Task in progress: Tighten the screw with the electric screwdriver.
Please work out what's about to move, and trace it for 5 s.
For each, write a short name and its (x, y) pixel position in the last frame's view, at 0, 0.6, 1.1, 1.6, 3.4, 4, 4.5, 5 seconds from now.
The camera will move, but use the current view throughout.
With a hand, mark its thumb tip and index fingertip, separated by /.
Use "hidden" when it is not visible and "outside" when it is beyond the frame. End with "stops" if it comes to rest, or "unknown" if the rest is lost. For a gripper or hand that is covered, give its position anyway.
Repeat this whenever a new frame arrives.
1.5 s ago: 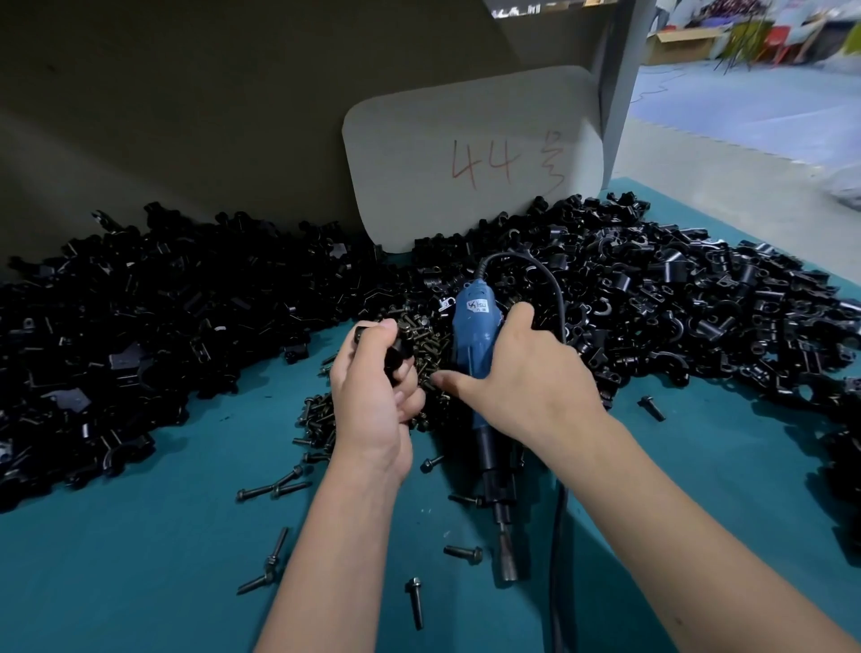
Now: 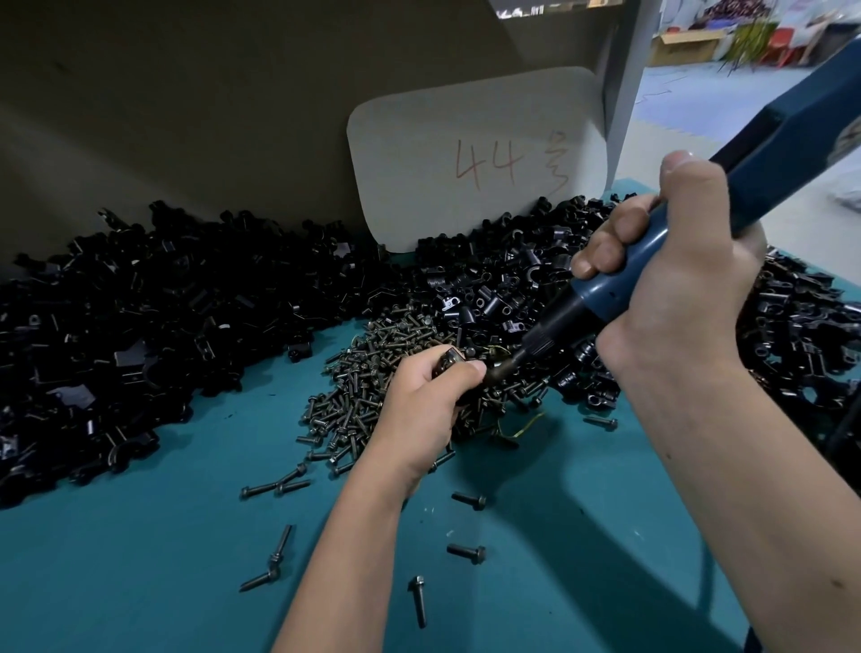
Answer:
blue electric screwdriver: (693, 226) (681, 235) (674, 241) (674, 247) (689, 255) (681, 260) stops
left hand: (486, 363)/(487, 378) (480, 367)/(470, 394) (477, 367)/(460, 393) (478, 366)/(467, 394) (515, 362)/(486, 383) (514, 362)/(493, 379) (513, 362)/(488, 380) (515, 359)/(473, 384)
right hand: (652, 172)/(661, 203) (640, 188)/(647, 225) (634, 193)/(644, 232) (638, 204)/(648, 242) (733, 173)/(697, 221) (719, 175)/(695, 226) (716, 178)/(696, 226) (705, 190)/(693, 235)

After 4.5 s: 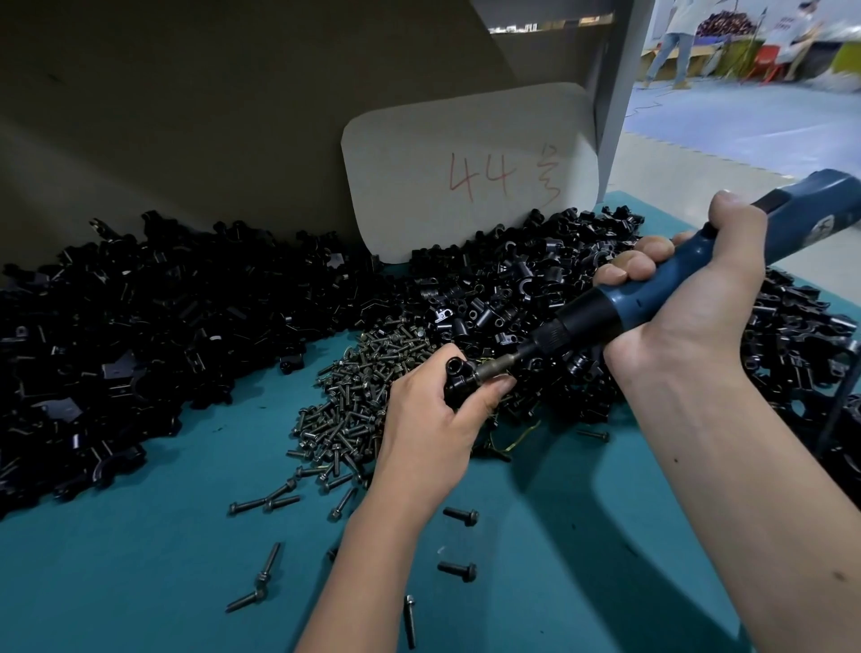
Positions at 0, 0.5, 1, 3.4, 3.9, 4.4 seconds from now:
black plastic clamp part with screw: (459, 381) (462, 382) (458, 383) (450, 385) (451, 376) (363, 370)
left hand: (505, 376)/(480, 394) (507, 373)/(465, 398) (498, 376)/(457, 398) (496, 377)/(443, 399) (483, 369)/(440, 384) (340, 333)/(368, 371)
right hand: (703, 196)/(684, 243) (692, 207)/(681, 252) (670, 213)/(668, 249) unknown

